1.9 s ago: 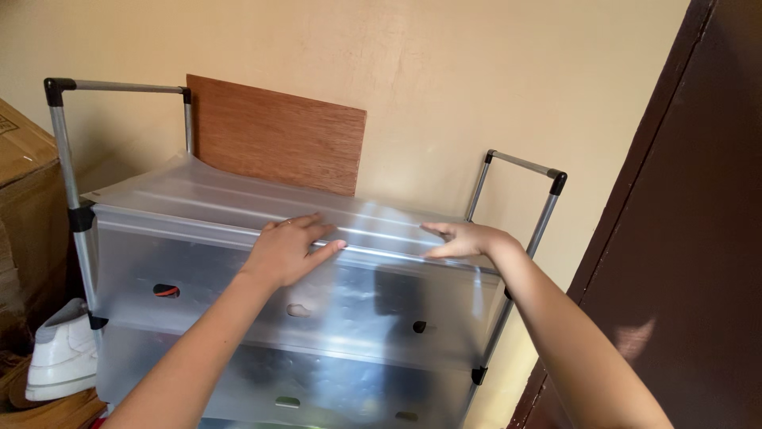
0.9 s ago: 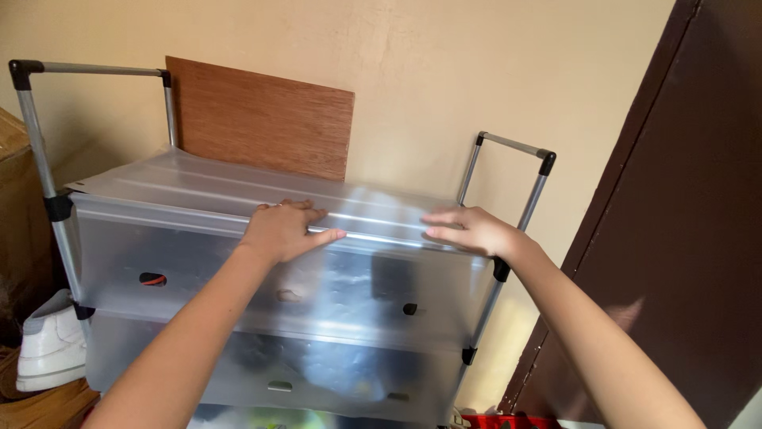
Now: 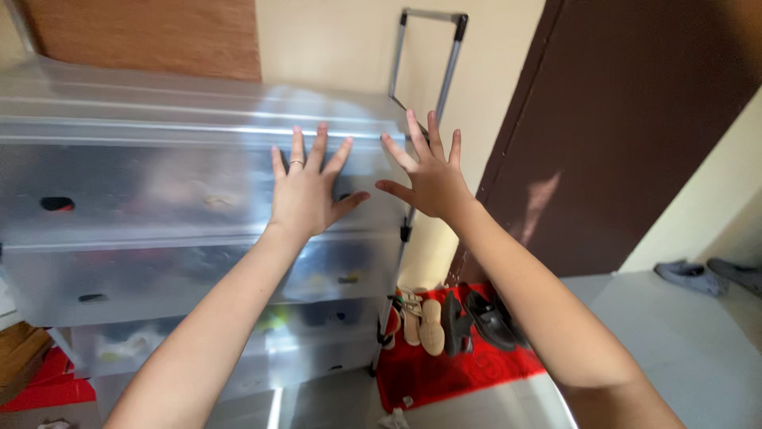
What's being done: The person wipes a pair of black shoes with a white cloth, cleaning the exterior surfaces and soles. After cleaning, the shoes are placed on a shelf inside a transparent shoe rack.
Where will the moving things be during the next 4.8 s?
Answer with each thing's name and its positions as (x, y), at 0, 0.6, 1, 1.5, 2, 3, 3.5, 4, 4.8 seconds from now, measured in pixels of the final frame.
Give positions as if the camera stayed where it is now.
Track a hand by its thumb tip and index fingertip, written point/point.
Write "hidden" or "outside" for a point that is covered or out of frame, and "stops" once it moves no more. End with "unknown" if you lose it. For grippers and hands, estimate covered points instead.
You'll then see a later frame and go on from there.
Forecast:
black strap shoe: (488, 321) (488, 321) (488, 321) (488, 321) (488, 321) (491, 323) (419, 415) outside outside
black strap shoe: (512, 319) (512, 319) (512, 319) (512, 319) (512, 319) (490, 299) (407, 356) (324, 408) outside
left hand: (366, 201)/(348, 139) (456, 265)/(441, 217) (495, 303)/(480, 268) (501, 334)/(499, 305) (497, 329)/(485, 305) (484, 326)/(481, 285) (413, 408)/(397, 360) (315, 410)/(326, 421) outside
right hand: (379, 191)/(385, 139) (436, 257)/(449, 214) (475, 291)/(487, 260) (508, 325)/(520, 305) (521, 340)/(536, 345) (517, 326)/(515, 314) (448, 351)/(436, 325) (374, 347)/(358, 332) (392, 428)/(387, 417)

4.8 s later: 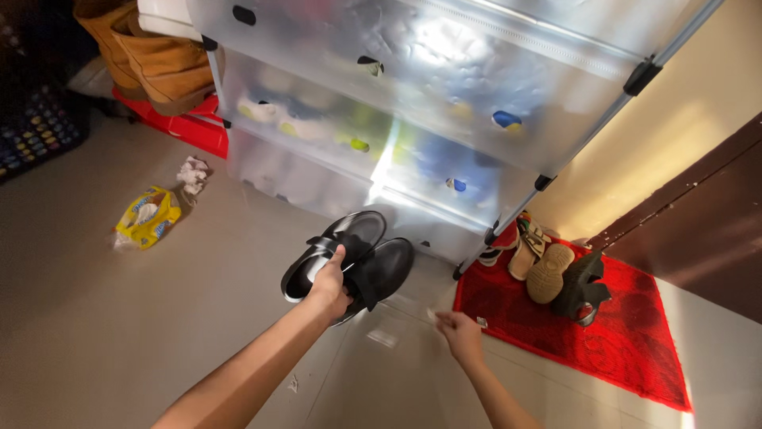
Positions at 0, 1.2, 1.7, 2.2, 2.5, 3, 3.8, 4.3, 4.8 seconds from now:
black strap shoe: (376, 278) (354, 308) (362, 315) (368, 314) (381, 288) (424, 216) (416, 207) (417, 231) (432, 230)
black strap shoe: (333, 251) (326, 282) (338, 309) (350, 317) (410, 372) stops
crumpled white cloth: (433, 317) (416, 274) (417, 265) (424, 275) (414, 301) (439, 260) (506, 149) (478, 146) (523, 119)
left hand: (340, 245)/(347, 256) (326, 319)/(313, 309) (323, 332)/(325, 332) (327, 331)/(328, 329) (368, 292)/(367, 290) (384, 190)/(374, 197) (377, 148)/(430, 185) (410, 158)/(440, 201) (422, 159)/(449, 201)
right hand: (441, 323)/(440, 313) (421, 265)/(408, 269) (424, 247)/(407, 258) (427, 271)/(425, 259) (416, 270)/(414, 287) (419, 242)/(416, 254) (506, 160)/(499, 152) (479, 159)/(475, 130) (512, 139)/(507, 113)

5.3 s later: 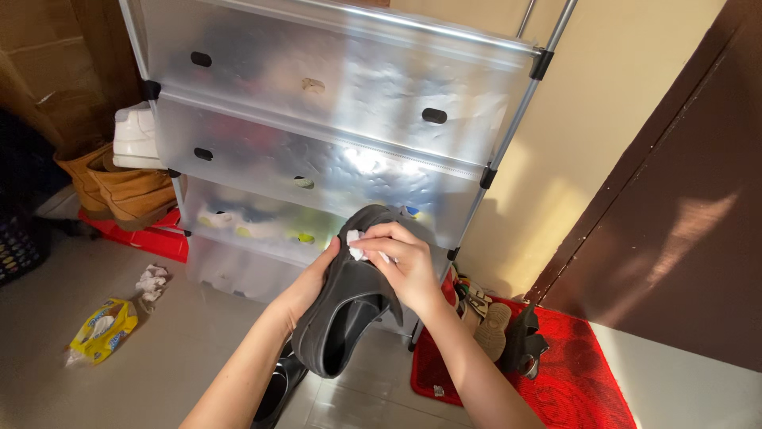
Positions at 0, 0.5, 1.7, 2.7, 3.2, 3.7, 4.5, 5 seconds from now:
black strap shoe: (348, 294) (342, 279) (359, 281) (318, 248) (319, 248) (314, 244) (338, 277) (339, 288)
crumpled white cloth: (356, 244) (368, 227) (372, 207) (325, 269) (324, 269) (365, 246) (389, 227) (393, 227)
left hand: (336, 241)/(367, 264) (322, 234)/(368, 260) (351, 233)/(346, 216) (287, 214)/(329, 225) (280, 222)/(324, 224) (278, 233)/(324, 225) (350, 252)/(373, 256) (351, 261)/(376, 271)
right hand: (374, 246)/(362, 236) (376, 245)/(365, 233) (376, 225)/(370, 202) (344, 284)/(326, 273) (344, 284)/(323, 277) (377, 262)/(364, 250) (400, 245)/(387, 225) (404, 244)/(391, 224)

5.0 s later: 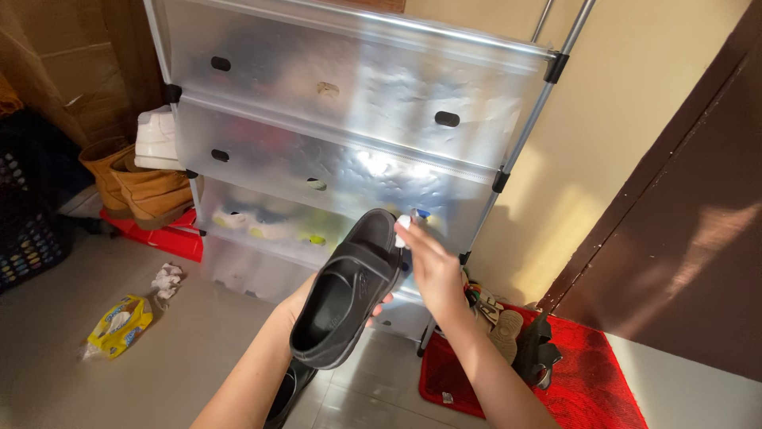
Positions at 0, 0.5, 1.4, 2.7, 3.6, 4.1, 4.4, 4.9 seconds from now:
black strap shoe: (348, 290) (356, 304) (349, 305) (349, 265) (348, 256) (351, 261) (335, 242) (344, 270)
crumpled white cloth: (402, 229) (399, 234) (367, 252) hidden (345, 250) (375, 230) (372, 232) (366, 235)
left hand: (360, 263)/(385, 272) (350, 258)/(382, 291) (348, 257)/(371, 284) (318, 232)/(356, 248) (325, 227)/(327, 219) (315, 229)/(335, 235) (295, 221)/(338, 226) (319, 235)/(355, 249)
right hand: (413, 246)/(400, 226) (415, 249)/(395, 233) (384, 268)/(367, 255) (376, 261)/(369, 250) (365, 266)/(344, 245) (388, 241)/(380, 221) (382, 272)/(371, 256) (385, 246)/(362, 234)

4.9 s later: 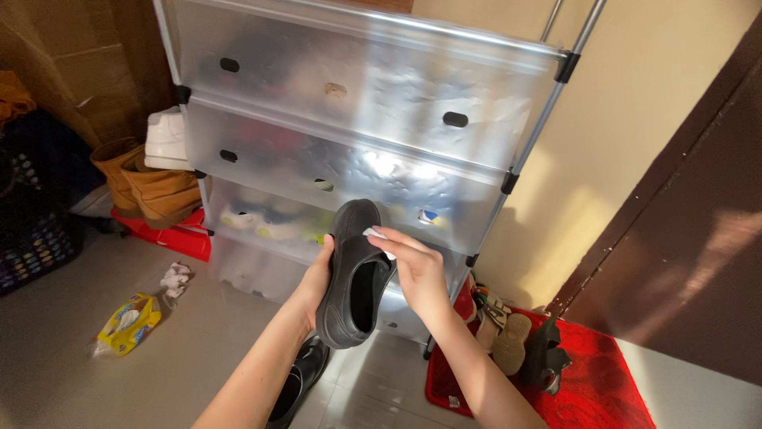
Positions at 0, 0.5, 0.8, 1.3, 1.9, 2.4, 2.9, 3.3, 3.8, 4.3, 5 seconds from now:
black strap shoe: (354, 274) (340, 268) (347, 272) (321, 266) (353, 293) (352, 268) (372, 260) (378, 258) (367, 276) (353, 270) (360, 273)
crumpled white cloth: (377, 240) (384, 261) (398, 256) (436, 240) (411, 249) (400, 264) (380, 300) (366, 326) (417, 274) (357, 271) (370, 254)
left hand: (330, 239)/(365, 253) (315, 238)/(364, 254) (321, 239)/(368, 255) (324, 250)/(350, 254) (347, 263)/(382, 285) (319, 248)/(358, 248) (308, 225)/(324, 238) (326, 227)/(376, 243) (365, 272)/(362, 277) (348, 253)/(351, 274) (357, 251)/(358, 270)
right hand: (396, 251)/(374, 238) (403, 266)/(386, 252) (386, 266)/(387, 241) (429, 238)/(419, 223) (392, 242)/(386, 229) (381, 252)/(370, 243) (386, 277)/(373, 276) (386, 283)/(369, 279) (424, 256)/(415, 244) (361, 280)/(356, 251) (378, 266)/(367, 250)

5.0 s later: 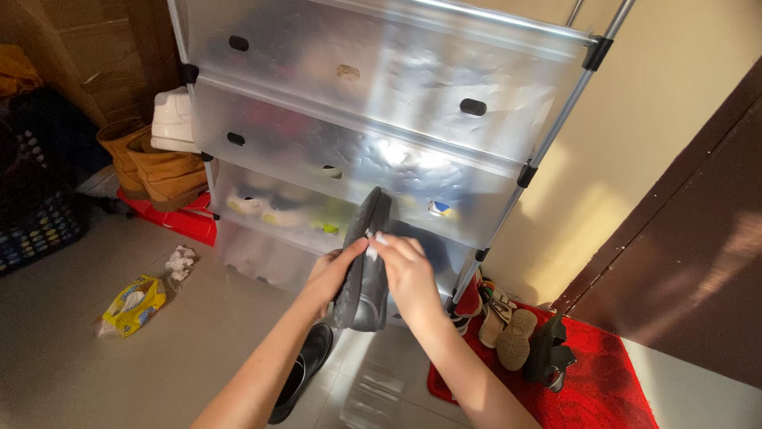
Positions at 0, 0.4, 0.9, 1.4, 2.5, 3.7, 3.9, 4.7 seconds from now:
black strap shoe: (364, 262) (348, 260) (340, 253) (349, 262) (326, 240) (367, 264) stops
crumpled white cloth: (375, 244) (362, 266) (337, 292) (364, 253) (367, 287) (399, 282) (397, 285) (395, 277)
left hand: (361, 240)/(362, 259) (337, 239)/(348, 261) (321, 230)/(351, 249) (333, 240)/(364, 259) (307, 233)/(350, 232) (359, 267)/(360, 227) (362, 258)/(361, 229) (348, 256)/(348, 233)
right hand: (383, 256)/(372, 240) (374, 268)/(359, 256) (356, 308)/(337, 299) (365, 275)/(348, 258) (372, 299)/(361, 279) (396, 248)/(380, 251) stops

